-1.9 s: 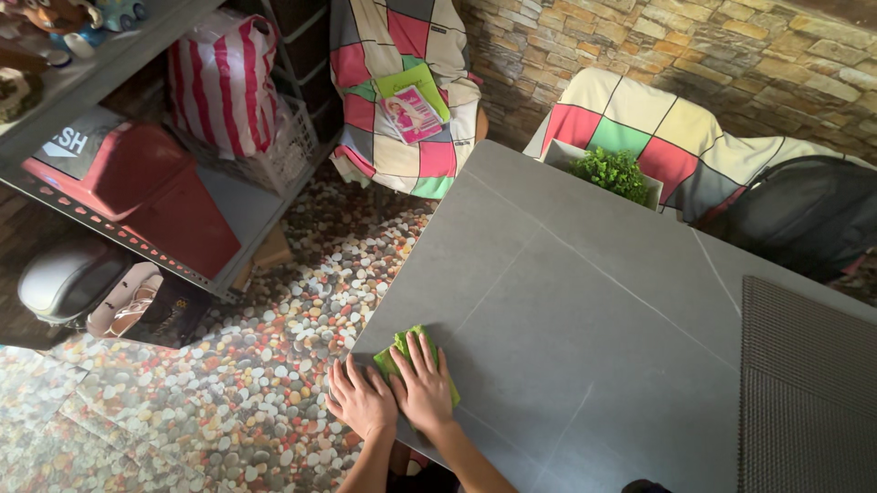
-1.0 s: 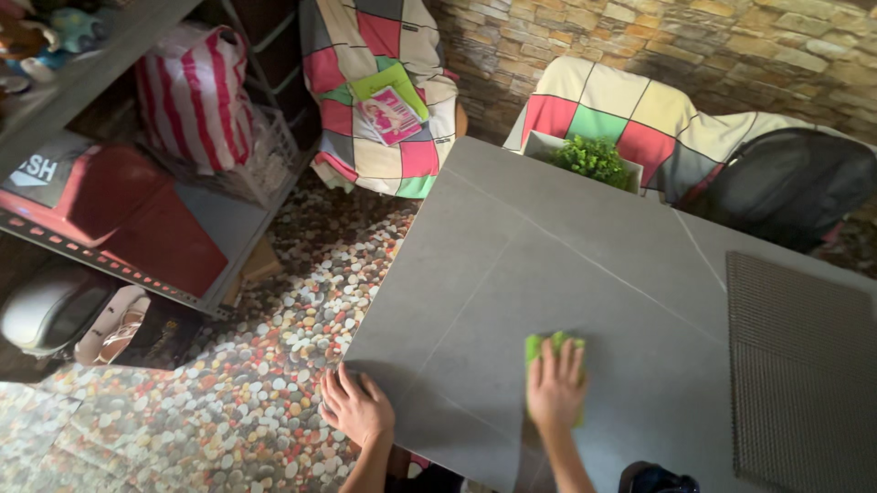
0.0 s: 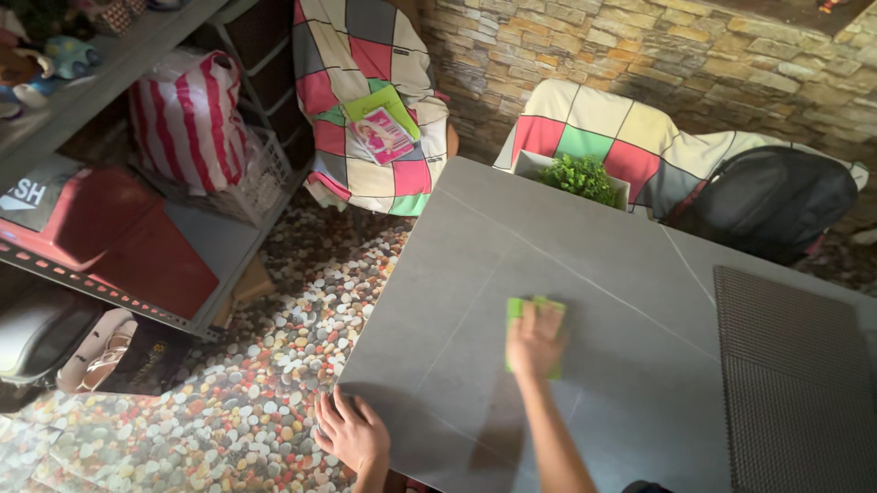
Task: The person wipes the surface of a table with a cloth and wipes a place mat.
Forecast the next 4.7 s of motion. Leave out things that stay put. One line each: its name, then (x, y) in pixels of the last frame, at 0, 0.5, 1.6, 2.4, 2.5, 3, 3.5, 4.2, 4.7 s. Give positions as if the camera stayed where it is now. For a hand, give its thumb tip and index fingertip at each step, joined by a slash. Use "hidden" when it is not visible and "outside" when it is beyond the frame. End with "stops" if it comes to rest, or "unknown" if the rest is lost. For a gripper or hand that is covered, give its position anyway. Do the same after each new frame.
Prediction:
green cleaning cloth: (534, 334) (387, 375) (599, 399) (527, 464) (530, 465) (529, 481) (535, 477) (540, 492) (569, 479)
blue glass cup and saucer: (645, 489) (645, 489) (645, 489) (645, 489) (645, 489) (645, 489) (645, 489) outside (638, 484)
left hand: (357, 398)/(334, 386) (359, 396)/(333, 387) (352, 400)/(328, 391) (353, 400)/(322, 386) (361, 398)/(327, 384) (480, 482)/(468, 455) (580, 484)/(561, 450) (601, 488)/(598, 471) (592, 464)/(591, 450)
right hand: (518, 320)/(531, 303) (367, 391)/(362, 362) (583, 379)/(603, 365) (507, 459)/(518, 429) (510, 460)/(521, 429) (504, 486)/(513, 448) (514, 492)/(519, 454) outside/(524, 474) outside/(555, 461)

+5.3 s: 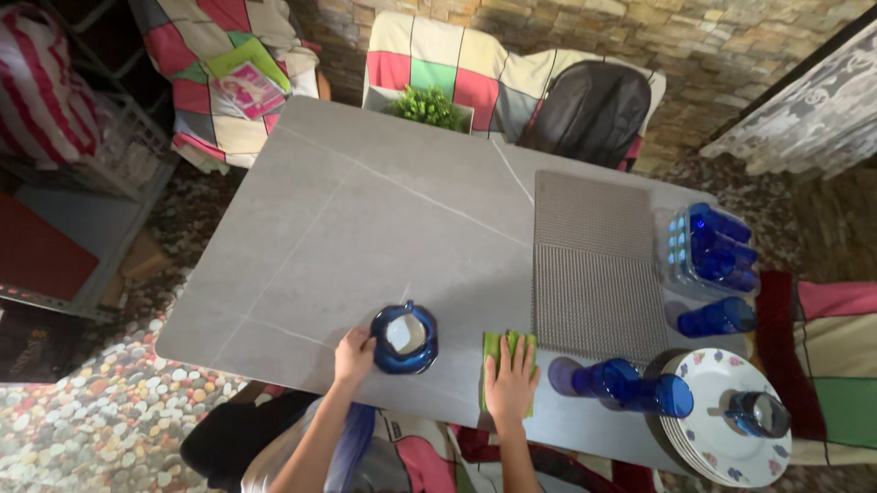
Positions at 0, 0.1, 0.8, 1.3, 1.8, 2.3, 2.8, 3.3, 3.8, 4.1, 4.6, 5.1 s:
green cleaning cloth: (508, 368) (509, 370) (503, 383) (503, 379) (461, 354) (481, 396) (502, 368) (429, 367) (496, 396) (538, 419) (547, 420) (553, 418)
blue glass cup and saucer: (404, 337) (397, 340) (376, 339) (379, 339) (378, 340) (376, 340) (364, 341) (375, 342) (377, 350) (371, 350) (424, 355) (496, 362)
left hand: (374, 337)/(370, 328) (368, 340)/(363, 332) (348, 347)/(343, 339) (354, 344)/(350, 338) (352, 348)/(348, 341) (346, 349)/(343, 340) (336, 350)/(334, 341) (345, 347)/(344, 341) (348, 353)/(344, 345) (342, 351)/(337, 344) (393, 350)/(386, 343) (464, 350)/(459, 341)
right hand: (489, 358)/(505, 337) (489, 360)/(506, 339) (484, 371)/(500, 349) (484, 368)/(499, 345) (442, 347)/(456, 324) (459, 397)/(472, 365) (484, 349)/(508, 335) (410, 363)/(421, 333) (475, 394)/(486, 365) (519, 407)/(534, 384) (533, 411)/(545, 392) (540, 410)/(553, 397)

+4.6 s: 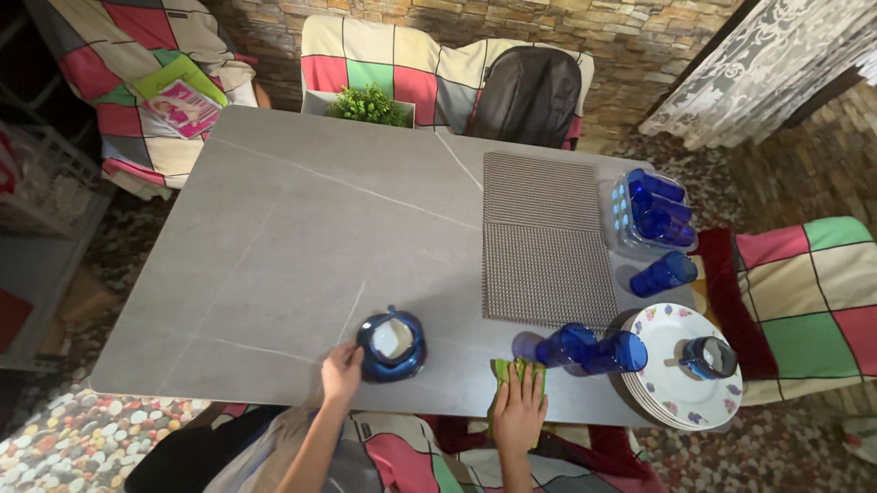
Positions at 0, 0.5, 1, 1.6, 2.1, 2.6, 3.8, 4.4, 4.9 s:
green cleaning cloth: (518, 390) (522, 386) (526, 385) (527, 384) (533, 387) (532, 386) (363, 316) (396, 284) (321, 328)
blue glass cup and saucer: (392, 345) (463, 343) (472, 349) (480, 341) stops
gray woven placemat: (547, 274) (547, 274) (547, 274) (547, 274) (557, 274) (535, 266) (343, 293) (332, 292) (335, 288)
left hand: (361, 347)/(354, 341) (432, 336)/(427, 329) (441, 345)/(436, 338) (434, 328)/(431, 328) (508, 304)/(489, 296) (501, 282)/(502, 276) (316, 360)/(290, 323) (319, 362)/(284, 314) (320, 364)/(287, 314)
right hand: (504, 383)/(513, 364) (510, 381)/(520, 366) (514, 382)/(523, 366) (516, 384)/(525, 369) (523, 388)/(531, 373) (522, 386)/(532, 372) (361, 313)/(361, 307) (382, 280)/(380, 265) (306, 333)/(298, 313)

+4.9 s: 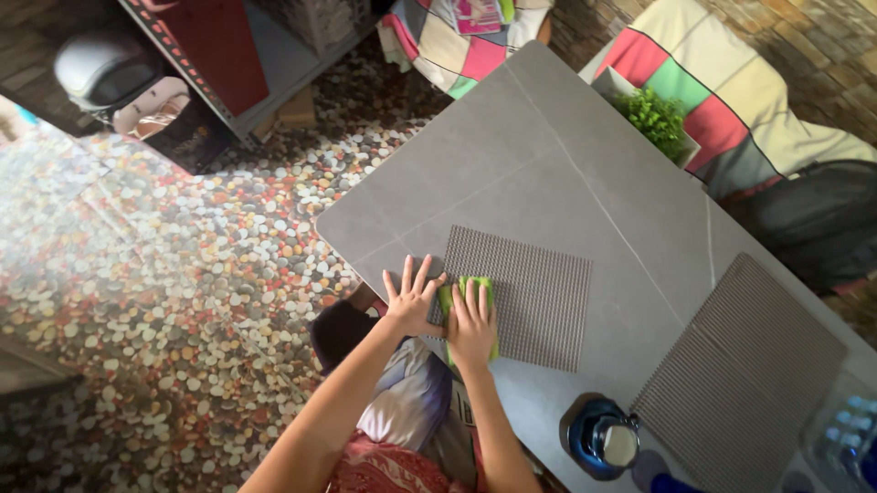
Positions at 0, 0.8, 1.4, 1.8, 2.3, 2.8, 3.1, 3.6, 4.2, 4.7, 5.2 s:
green cleaning cloth: (467, 315) (499, 277) (459, 259) (545, 279) (468, 268) (563, 280) (472, 287) (566, 304) (562, 305) (467, 316) (525, 283)
right hand: (452, 309)/(457, 287) (485, 263)/(494, 244) (448, 253)/(451, 232) (536, 265)/(543, 249) (456, 263)/(460, 243) (557, 262)/(573, 250) (456, 279)/(464, 257) (558, 291)/(573, 277) (547, 289)/(554, 276) (448, 314)/(456, 289) (514, 278)/(521, 263)

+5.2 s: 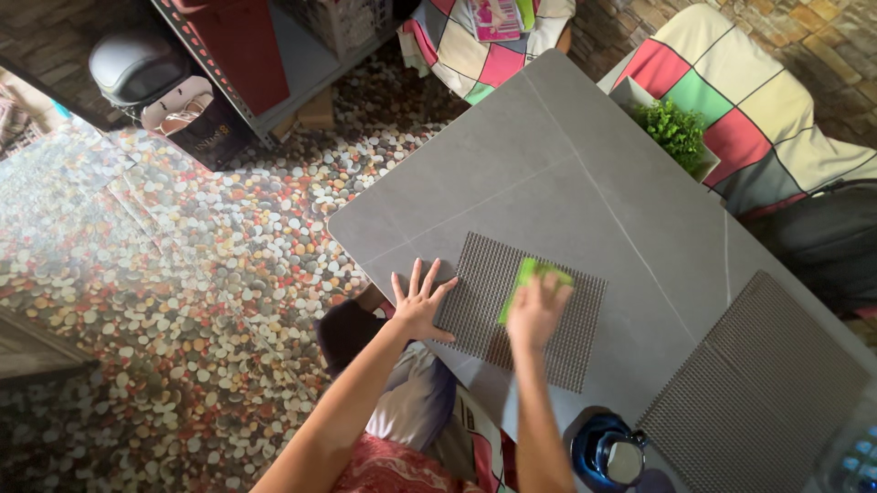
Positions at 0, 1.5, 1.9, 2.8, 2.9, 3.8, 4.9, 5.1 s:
green cleaning cloth: (534, 292) (557, 313) (512, 312) (530, 344) (562, 337) (544, 273) (592, 295) (545, 279)
right hand: (524, 286)/(532, 272) (547, 305)/(561, 292) (503, 311)/(511, 294) (523, 341)/(524, 324) (551, 335)/(558, 321) (534, 268)/(539, 261) (581, 283)/(593, 274) (534, 277)/(555, 262)

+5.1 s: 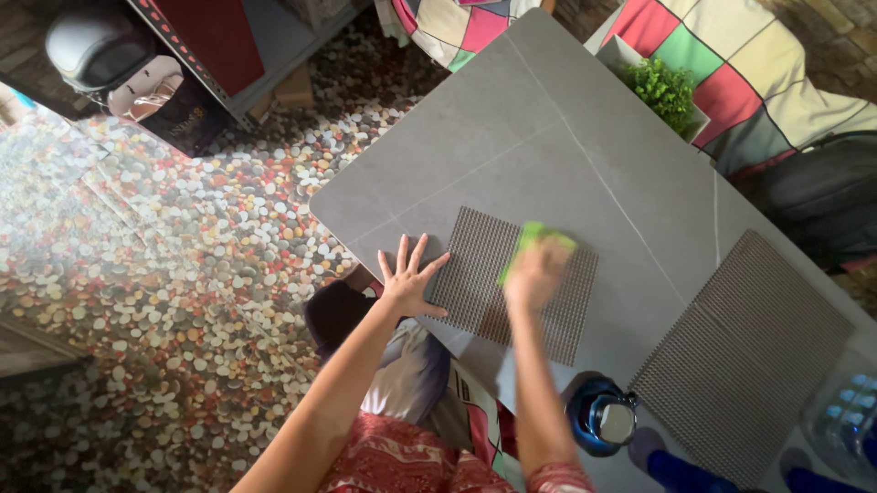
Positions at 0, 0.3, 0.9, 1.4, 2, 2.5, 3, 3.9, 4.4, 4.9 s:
green cleaning cloth: (537, 256) (484, 319) (490, 260) (565, 290) (457, 282) (465, 244) (537, 310) (514, 313) (511, 284) (557, 304)
left hand: (442, 321)/(449, 254) (441, 321)/(450, 255) (442, 320)/(449, 253) (442, 319)/(449, 252) (438, 316)/(430, 240) (441, 319)/(429, 241) (442, 320)/(439, 245) (441, 321)/(447, 254) stops
right hand: (526, 254)/(546, 238) (476, 318)/(480, 299) (477, 260)/(490, 238) (557, 282)/(565, 266) (445, 290)/(445, 267) (453, 242)/(460, 221) (528, 309)/(541, 290) (507, 312)/(505, 296) (502, 284)/(511, 265) (549, 301)/(562, 286)

